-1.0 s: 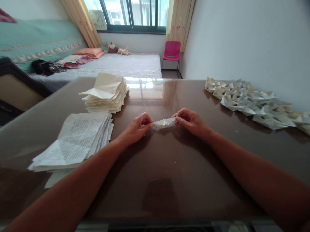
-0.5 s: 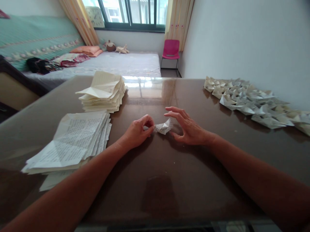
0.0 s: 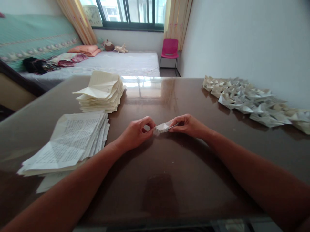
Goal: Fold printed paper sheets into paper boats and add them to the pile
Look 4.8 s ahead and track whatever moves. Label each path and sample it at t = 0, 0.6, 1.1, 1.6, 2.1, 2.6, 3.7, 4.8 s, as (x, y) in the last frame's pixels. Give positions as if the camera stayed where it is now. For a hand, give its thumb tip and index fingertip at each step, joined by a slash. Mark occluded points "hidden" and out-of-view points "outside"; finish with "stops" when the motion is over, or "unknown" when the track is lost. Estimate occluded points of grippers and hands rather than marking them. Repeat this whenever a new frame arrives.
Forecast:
folded printed paper boat: (163, 128) (159, 134) (162, 131) (162, 129) (163, 133) (162, 130) (165, 129) (170, 138)
left hand: (153, 130)/(153, 130) (158, 133)/(157, 134) (163, 136)/(162, 136) (158, 132)/(159, 133) (160, 134)/(162, 137) (158, 133)/(159, 137) (158, 137)/(157, 129) (156, 136)/(158, 138)
right hand: (170, 131)/(169, 130) (165, 139)/(162, 137) (164, 134)/(165, 134) (166, 131)/(170, 127) (165, 135)/(163, 135) (170, 130)/(165, 133) (171, 131)/(169, 130) (175, 137)/(173, 138)

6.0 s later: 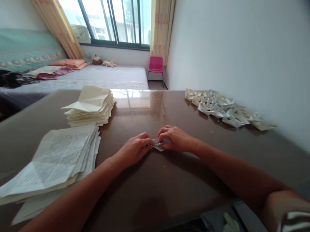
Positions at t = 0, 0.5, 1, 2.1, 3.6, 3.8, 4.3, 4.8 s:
folded printed paper boat: (157, 145) (196, 130) (261, 123) hidden hidden hidden hidden hidden
white printed paper sheet: (52, 157) (52, 157) (52, 157) (52, 157) (106, 139) (140, 137) (148, 138) (148, 132)
left hand: (151, 146)/(154, 149) (153, 145)/(156, 133) (153, 144)/(155, 138) (133, 150)/(139, 146) (115, 154)/(120, 149) (153, 150)/(153, 149) (131, 148)/(145, 143) (137, 136)/(135, 126)
right hand: (160, 148)/(160, 146) (198, 135)/(199, 133) (258, 123)/(261, 119) (154, 137)/(149, 132) (153, 143)/(150, 124) (154, 143)/(146, 136) (162, 141)/(154, 142) (157, 132)/(158, 129)

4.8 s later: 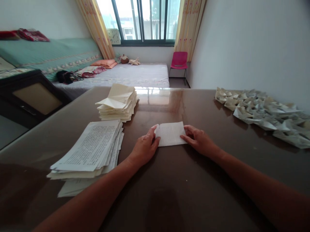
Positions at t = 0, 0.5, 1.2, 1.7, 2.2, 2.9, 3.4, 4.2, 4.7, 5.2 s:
white printed paper sheet: (170, 134) (169, 136) (169, 135) (169, 134) (170, 134) (170, 135) (170, 135) (175, 144) (174, 138) (172, 138)
left hand: (159, 138)/(158, 126) (158, 136)/(163, 131) (180, 163)/(178, 142) (179, 163)/(179, 144) (174, 161)/(175, 142) (165, 151)/(164, 142) (163, 148)/(166, 142) (168, 150)/(170, 149) (163, 145)/(163, 130) (164, 145)/(169, 142)
right hand: (181, 136)/(182, 133) (182, 137)/(178, 135) (182, 136)/(178, 134) (181, 139)/(174, 133) (176, 171)/(173, 141) (176, 163)/(179, 139) (180, 148)/(180, 139) (181, 158)/(177, 154) (180, 139)/(181, 141) (178, 137)/(177, 133)

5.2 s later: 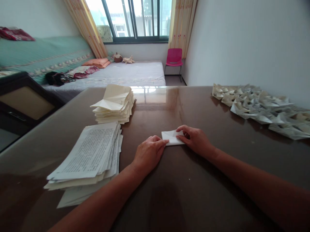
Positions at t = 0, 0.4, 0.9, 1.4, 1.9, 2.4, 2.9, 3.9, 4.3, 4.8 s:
left hand: (165, 145)/(169, 142) (166, 147)/(169, 144) (173, 154)/(175, 143) (173, 155)/(175, 145) (171, 154)/(172, 146) (167, 148)/(164, 147) (166, 144)/(166, 126) (171, 153)/(177, 149) (171, 155)/(177, 150) (172, 155)/(176, 151)
right hand: (178, 136)/(177, 132) (177, 137)/(177, 137) (178, 136)/(178, 137) (179, 147)/(172, 141) (188, 153)/(180, 144) (191, 152)/(187, 149) (188, 146)/(188, 145) (190, 147)/(184, 145) (186, 143)/(189, 146) (182, 139)/(185, 140)

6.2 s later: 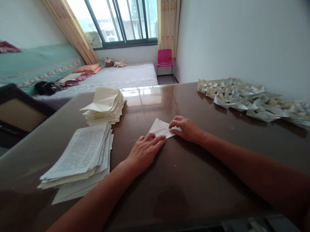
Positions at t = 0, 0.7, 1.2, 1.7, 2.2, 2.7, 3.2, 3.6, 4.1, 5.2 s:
white printed paper sheet: (162, 129) (162, 129) (159, 132) (160, 136) (160, 133) stops
left hand: (159, 148)/(167, 141) (159, 148)/(167, 140) (154, 144)/(158, 142) (156, 149)/(160, 150) (155, 139)/(153, 141) (156, 138)/(154, 138) (157, 137)/(155, 136) (157, 137)/(156, 136) (159, 148)/(164, 142) (162, 150)/(170, 143)
right hand: (172, 130)/(170, 129) (176, 138)/(172, 138) (170, 137)/(166, 136) (171, 149)/(166, 143) (166, 140)/(167, 141) (164, 140)/(169, 141) (164, 140)/(169, 141) (164, 140)/(169, 140) (167, 138)/(163, 136) (173, 139)/(167, 135)

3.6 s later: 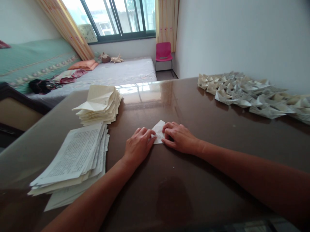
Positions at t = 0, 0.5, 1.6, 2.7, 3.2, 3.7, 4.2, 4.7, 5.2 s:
left hand: (155, 137)/(154, 136) (157, 149)/(163, 142) (160, 151)/(169, 143) (157, 151)/(165, 145) (161, 153)/(167, 148) (161, 154)/(167, 149) stops
right hand: (163, 140)/(168, 140) (166, 137)/(161, 136) (172, 139)/(166, 135) (172, 133)/(159, 121) (170, 137)/(168, 138) (166, 136)/(168, 135) (165, 136)/(168, 134) (167, 134)/(167, 132) (169, 140)/(161, 142)

